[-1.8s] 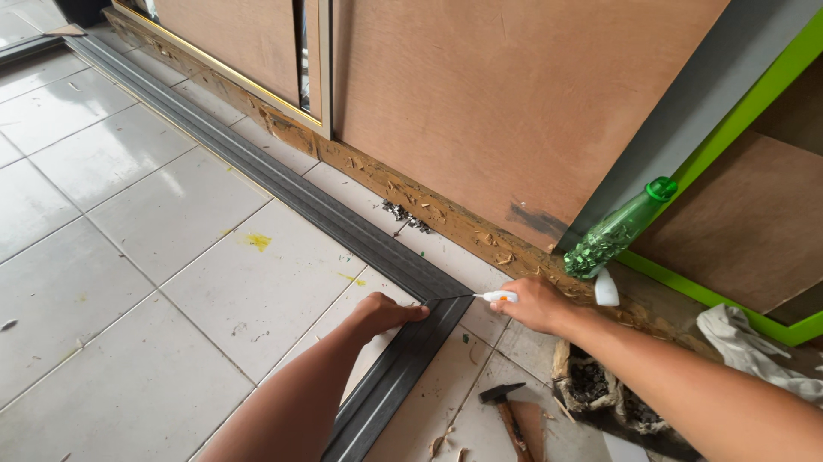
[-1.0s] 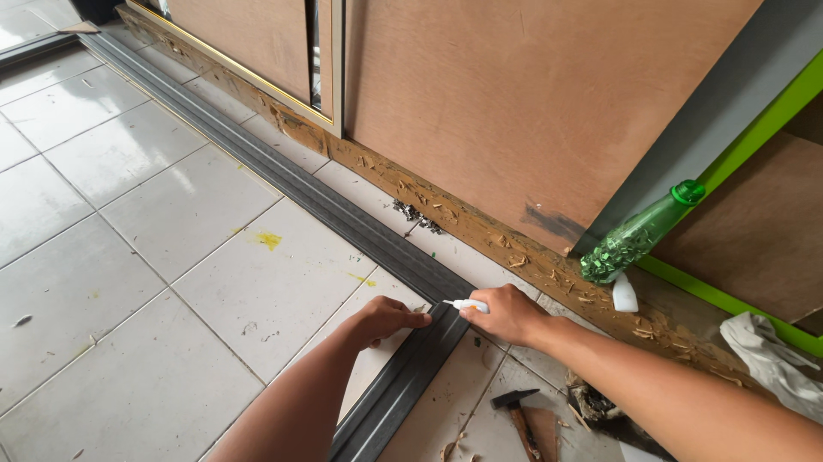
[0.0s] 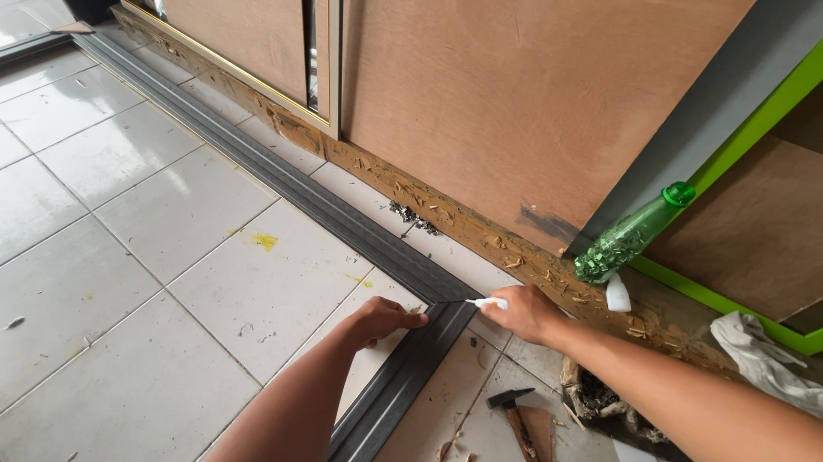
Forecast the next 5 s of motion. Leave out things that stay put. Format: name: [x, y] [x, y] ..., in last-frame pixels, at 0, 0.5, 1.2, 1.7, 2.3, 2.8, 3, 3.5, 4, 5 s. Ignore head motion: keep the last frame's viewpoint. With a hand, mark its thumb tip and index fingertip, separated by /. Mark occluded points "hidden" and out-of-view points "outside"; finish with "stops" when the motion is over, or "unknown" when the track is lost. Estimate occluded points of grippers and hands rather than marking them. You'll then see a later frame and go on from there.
small white glue bottle: [492, 303] [494, 305] [532, 309] [522, 306] stops
small dirty white rag: hidden hidden hidden hidden outside outside [395, 313] [467, 299] [460, 294] [495, 395]
left hand: [422, 321]/[407, 328] [461, 290]/[456, 280] [430, 333]/[426, 327] outside outside [167, 455]/[159, 453] [338, 324]/[330, 317] [448, 318]/[423, 306] [442, 316]/[416, 312] [435, 302]/[410, 333]
right hand: [483, 309]/[502, 319] [490, 316]/[492, 305] [543, 326]/[560, 303] [233, 441]/[221, 434] outside [216, 441]/[238, 432] [388, 264]/[410, 282] [457, 282]/[466, 280] [479, 309]/[464, 297] [479, 324]/[476, 327]

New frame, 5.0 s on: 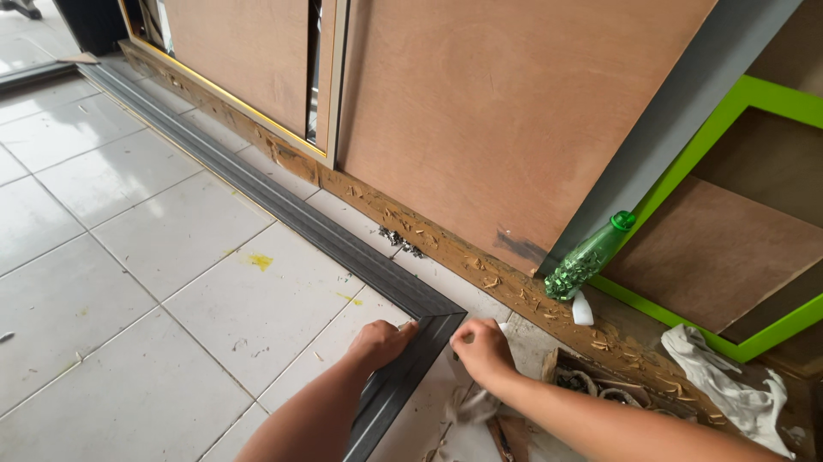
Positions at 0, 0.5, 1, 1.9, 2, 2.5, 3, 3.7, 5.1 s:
left hand: [416, 322]/[392, 352] [402, 297]/[394, 341] [399, 301]/[391, 343] [398, 296]/[393, 338] [399, 296]/[392, 338] [400, 296]/[393, 340] [399, 300]/[392, 337] [396, 294]/[397, 342] [451, 295]/[474, 311]
right hand: [456, 342]/[454, 345] [477, 297]/[438, 298] [476, 299]/[440, 298] [485, 301]/[466, 311] [491, 302]/[470, 309] [493, 300]/[468, 313] [496, 305]/[469, 311] [476, 299]/[428, 312] [468, 332]/[465, 323]

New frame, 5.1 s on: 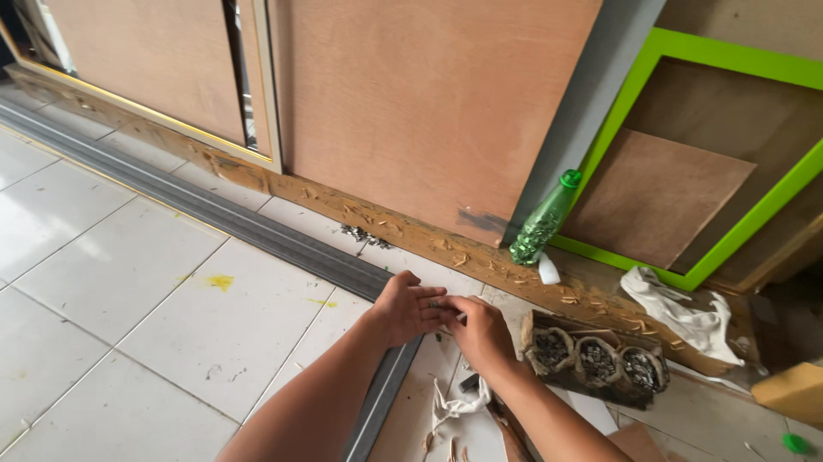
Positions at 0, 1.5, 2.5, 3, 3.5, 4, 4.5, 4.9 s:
hammer with wooden handle: [492, 409] [492, 409] [492, 409] [492, 409] [500, 410] [518, 382] [463, 312] [449, 306]
left hand: [420, 281]/[446, 292] [407, 336]/[408, 352] [400, 296]/[403, 294] [401, 301]/[403, 299] [427, 325]/[431, 331] [401, 310]/[402, 318] [404, 302]/[409, 301] [406, 299]/[408, 305]
right hand: [442, 313]/[439, 305] [414, 388]/[424, 403] [431, 303]/[451, 275] [435, 310]/[455, 285] [501, 426]/[514, 423] [542, 379]/[520, 372] [455, 325]/[458, 339] [449, 330]/[450, 338]

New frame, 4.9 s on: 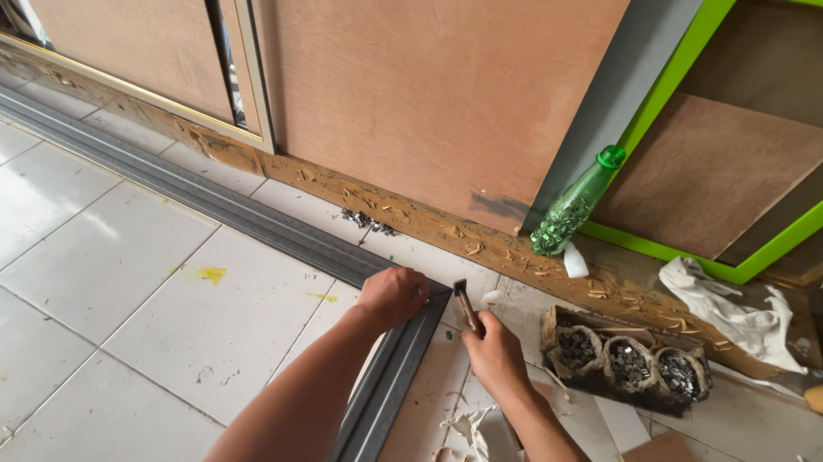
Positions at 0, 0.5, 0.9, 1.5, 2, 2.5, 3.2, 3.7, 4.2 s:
hammer with wooden handle: [469, 312] [463, 305] [463, 308] [465, 306] [465, 302] [464, 295] [474, 291] [483, 310] [474, 312]
left hand: [418, 294]/[420, 300] [429, 286]/[433, 290] [432, 289]/[435, 294] [428, 287]/[434, 293] [429, 289]/[434, 294] [406, 307]/[429, 291] [402, 304]/[427, 293] [433, 295]/[426, 304] [427, 295]/[431, 298]
right hand: [467, 331]/[468, 340] [461, 322]/[458, 317] [468, 327]/[467, 299] [469, 324]/[470, 290] [468, 322]/[470, 289] [468, 320]/[477, 281] [474, 314]/[478, 280] [485, 330]/[488, 300] [475, 331]/[478, 303]

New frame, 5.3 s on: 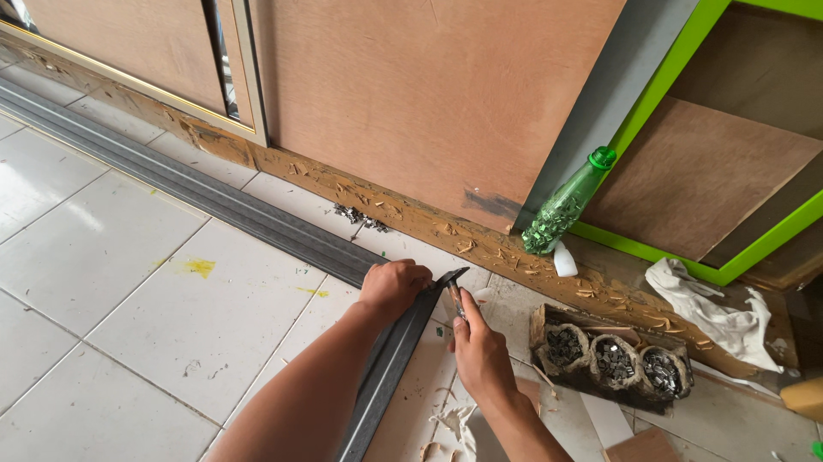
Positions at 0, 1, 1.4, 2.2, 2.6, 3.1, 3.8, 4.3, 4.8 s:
hammer with wooden handle: [458, 302] [454, 298] [451, 303] [456, 302] [454, 296] [442, 304] stops
left hand: [422, 279]/[425, 286] [429, 277]/[425, 289] [420, 277]/[413, 290] [418, 276]/[406, 273] [421, 281]/[407, 275] [424, 278]/[397, 268] stops
right hand: [460, 319]/[460, 291] [458, 319]/[461, 285] [455, 321]/[456, 289] [460, 323]/[462, 291] [461, 317]/[461, 280] [449, 321]/[447, 290] stops

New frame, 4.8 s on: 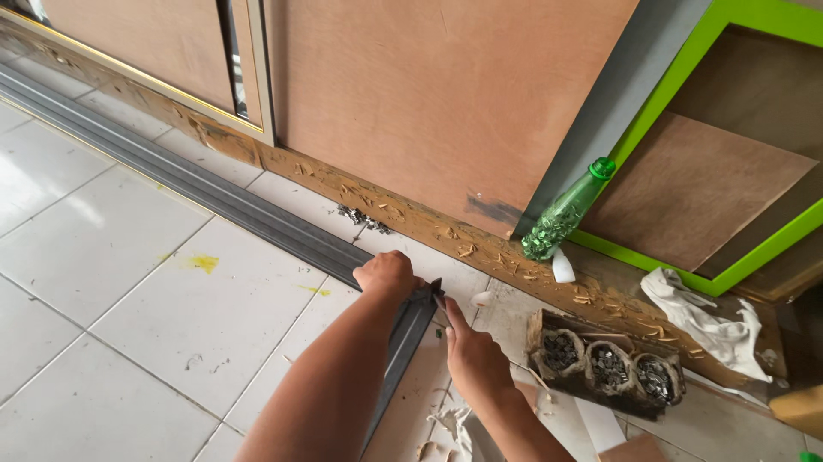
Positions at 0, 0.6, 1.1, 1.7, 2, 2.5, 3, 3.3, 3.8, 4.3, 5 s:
hammer with wooden handle: [442, 307] [469, 378] [458, 373] [458, 373] [458, 373] [458, 373] [465, 378] [478, 319] [454, 305] stops
small thin nail: hidden hidden hidden [448, 305] [436, 287] [436, 295] [437, 289] [435, 287] hidden hidden hidden
left hand: [424, 282]/[400, 272] [402, 267]/[420, 287] [410, 250]/[438, 286] [412, 263]/[411, 265] [422, 278]/[431, 278] [431, 292]/[431, 291] [427, 290]/[432, 290] [426, 288]/[432, 290] [425, 288]/[431, 290] [420, 279]/[427, 272] [440, 287]/[415, 257]
right hand: [451, 329]/[447, 299] [478, 379]/[479, 410] [437, 303]/[433, 298] [453, 310]/[447, 302] [447, 301]/[440, 292] [443, 298]/[462, 267] [468, 395]/[479, 388] [471, 329]/[476, 335] [457, 325]/[458, 287] stops

